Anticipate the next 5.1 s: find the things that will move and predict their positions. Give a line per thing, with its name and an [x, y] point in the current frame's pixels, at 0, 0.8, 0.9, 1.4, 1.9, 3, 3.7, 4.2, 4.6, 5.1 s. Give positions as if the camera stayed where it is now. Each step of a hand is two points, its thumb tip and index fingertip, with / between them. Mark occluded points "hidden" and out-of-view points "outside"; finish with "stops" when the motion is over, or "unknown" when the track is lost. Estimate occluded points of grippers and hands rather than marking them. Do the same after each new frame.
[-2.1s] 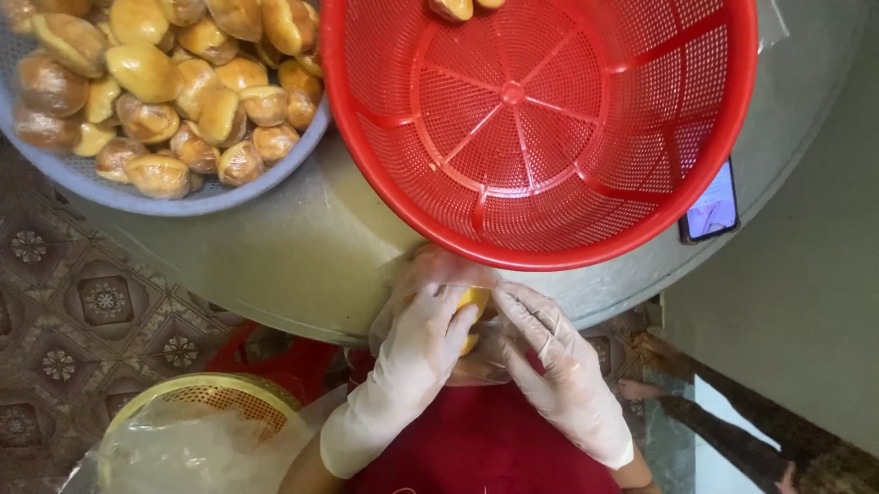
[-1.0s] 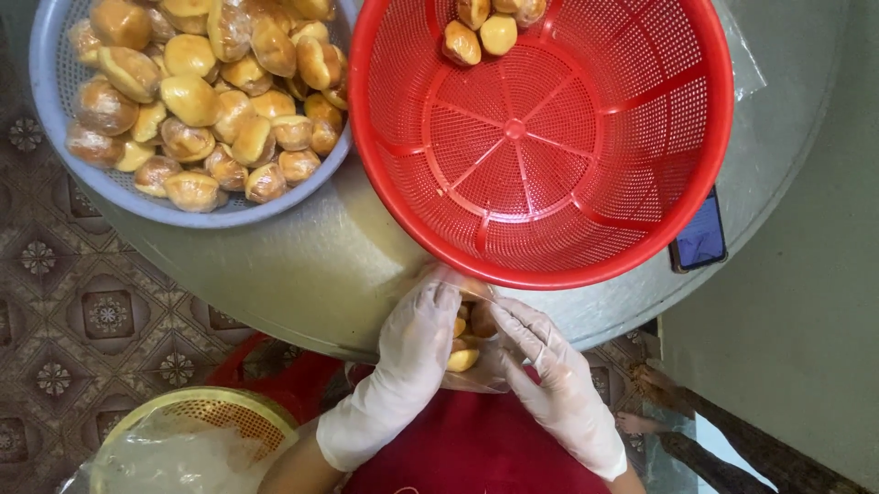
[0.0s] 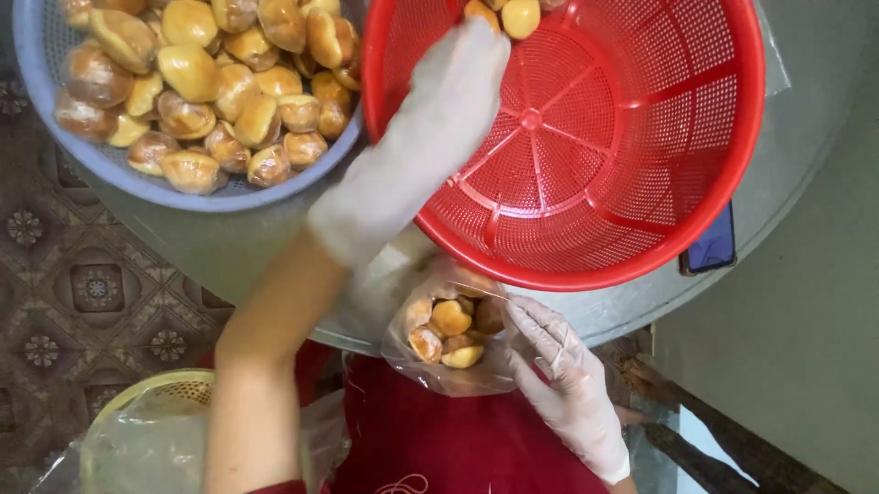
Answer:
clear plastic bag of pastries: [450, 332] [456, 332] [455, 336] [459, 343] [456, 325] [469, 326] [467, 327] [467, 328] [470, 326] [462, 330]
golden oval pastry: [479, 16] [499, 47] [497, 63] [472, 300] hidden hidden hidden hidden hidden hidden
round pale yellow pastry: [521, 16] [521, 16] [521, 16] [521, 16] [521, 16] [521, 16] [521, 16] [521, 16] [530, 128] [543, 288]
left hand: [492, 61]/[485, 74] [488, 27]/[489, 19] [482, 45]/[485, 34] [488, 298]/[457, 320] [474, 340]/[468, 334] [489, 296]/[481, 287] [480, 302]/[468, 302] [545, 79]/[534, 88] [534, 24]/[538, 34] [533, 317]/[533, 296]

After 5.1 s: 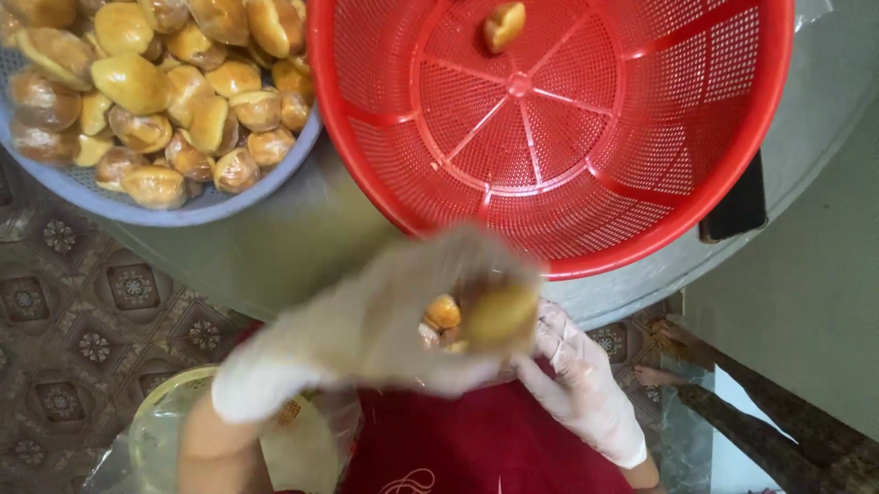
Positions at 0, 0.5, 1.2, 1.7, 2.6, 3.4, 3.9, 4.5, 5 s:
clear plastic bag of pastries: [450, 332] [451, 317] [454, 321] [457, 324] [460, 321] [455, 326] [437, 319] [419, 318] [405, 319]
round pale yellow pastry: [500, 316] [455, 334] hidden hidden hidden hidden hidden hidden hidden
brown wrapped pastry: hidden hidden hidden hidden outside outside [403, 262] [363, 361] hidden
left hand: [504, 336]/[498, 318] [462, 356]/[465, 355] [428, 332]/[430, 278] [435, 297]/[423, 286] [440, 315]/[427, 266] [438, 327]/[417, 262] [407, 345]/[358, 293] [384, 354]/[362, 310] [384, 331]/[389, 323]
right hand: [510, 353]/[514, 315] [504, 351]/[504, 306] [505, 352]/[500, 308] [507, 349]/[500, 306] [543, 301]/[532, 254] outside [508, 288]/[494, 221] [428, 363]/[404, 328] [374, 333]/[383, 294]

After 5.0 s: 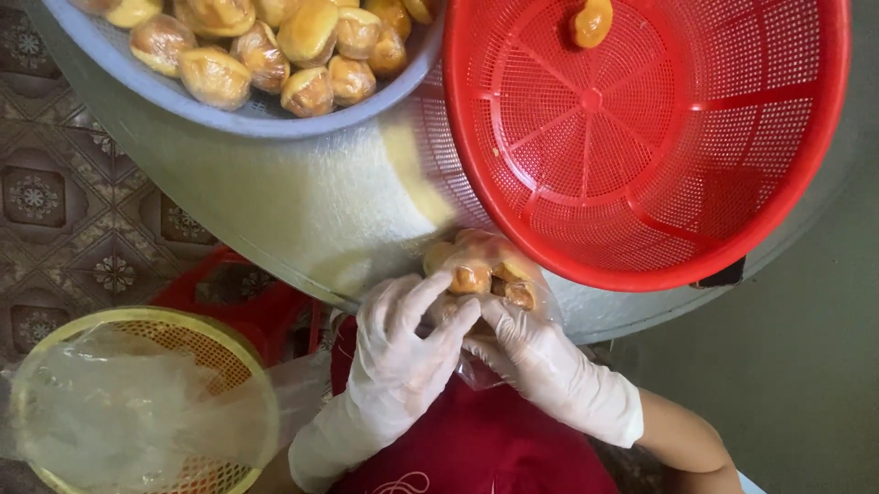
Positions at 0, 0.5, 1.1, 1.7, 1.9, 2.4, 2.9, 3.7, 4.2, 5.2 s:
clear plastic bag of pastries: [488, 295] [496, 310] [497, 311] [498, 309] [494, 309] [488, 312] [484, 314] [486, 303] [492, 309] [505, 317]
glazed orange pastry: [592, 22] [592, 22] [591, 30] [589, 75] [552, 261] [493, 330] [481, 310] [479, 297] [488, 293] [493, 302]
left hand: [454, 304]/[473, 296] [476, 323]/[491, 284] [476, 327]/[490, 280] [484, 325]/[487, 274] [473, 324]/[483, 275] [456, 320]/[483, 278] [457, 327]/[493, 291] [489, 328]/[510, 320] [485, 326]/[510, 304] [492, 327]/[506, 293]
right hand: [459, 302]/[464, 266] [566, 328]/[535, 280] [578, 36]/[584, 6] [572, 95]/[582, 46] [562, 287]/[545, 220] [482, 358]/[479, 313] [476, 331]/[475, 296] [514, 296]/[523, 295] [526, 294]/[526, 290] [515, 377]/[516, 369]

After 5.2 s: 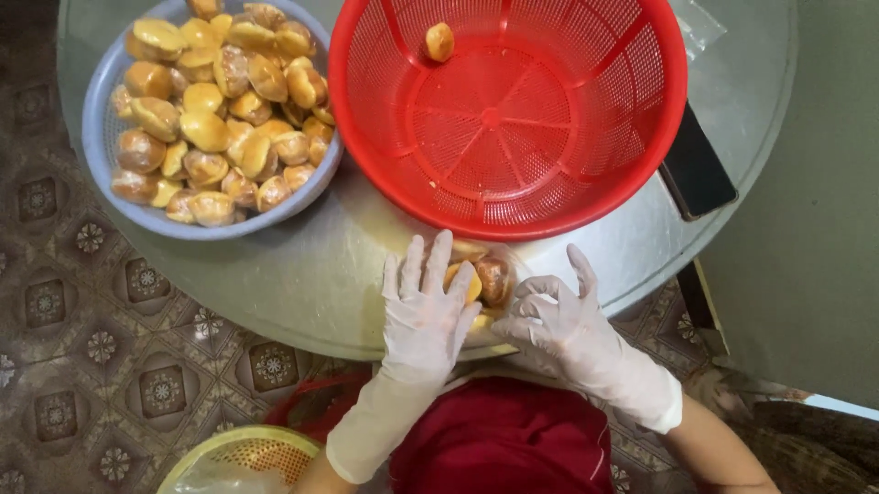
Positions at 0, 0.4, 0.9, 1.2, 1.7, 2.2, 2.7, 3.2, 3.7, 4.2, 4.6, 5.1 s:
clear plastic bag of pastries: [477, 288] [478, 286] [490, 287] [468, 293] [468, 293] [468, 293] [465, 286] [466, 306] [464, 291] [466, 293] [470, 296] [459, 297]
small golden pastry: [439, 41] [439, 41] [439, 41] [439, 41] [439, 41] [448, 47] [465, 106] [497, 214] [500, 318] stops
left hand: [475, 305]/[468, 267] [465, 277]/[477, 268] [492, 317]/[487, 266] [484, 302]/[483, 253] [420, 58]/[412, 36] [436, 49]/[445, 32] [445, 51]/[447, 51] [500, 235]/[518, 190] [495, 334]/[510, 289] [498, 316]/[509, 299] [422, 291]/[453, 274] [444, 360]/[441, 326]
right hand: [504, 336]/[501, 327] [505, 326]/[492, 323] [724, 179]/[751, 161] [652, 166]/[727, 137] [655, 163]/[712, 140] [633, 234]/[638, 204] [512, 330]/[488, 316] [518, 336]/[500, 336] [499, 352]/[498, 341] [528, 355]/[519, 350] [517, 350]/[494, 338] [517, 345]/[476, 337]

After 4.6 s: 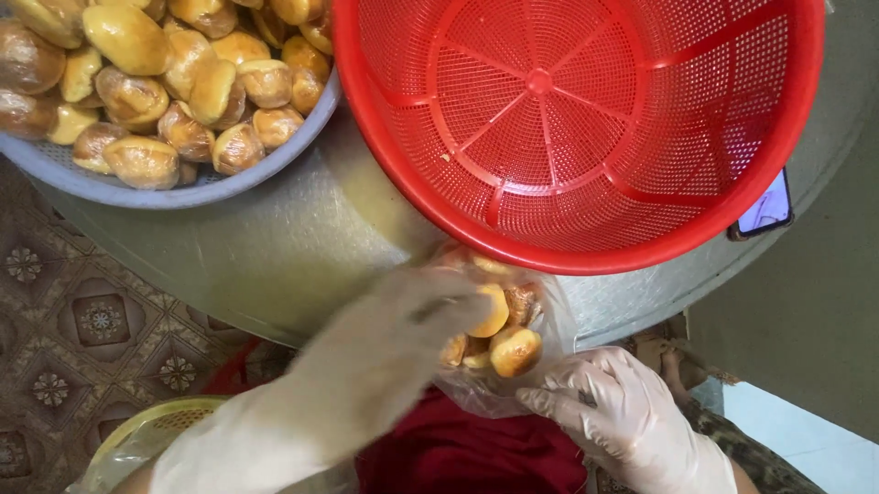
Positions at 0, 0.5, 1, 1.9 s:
left hand: [447, 332]/[488, 309] [459, 405]/[462, 369] [414, 388]/[461, 350] [420, 332]/[420, 323]
right hand: [546, 398]/[524, 387] [542, 385]/[497, 375] [592, 386]/[589, 345] [545, 345]/[537, 300]

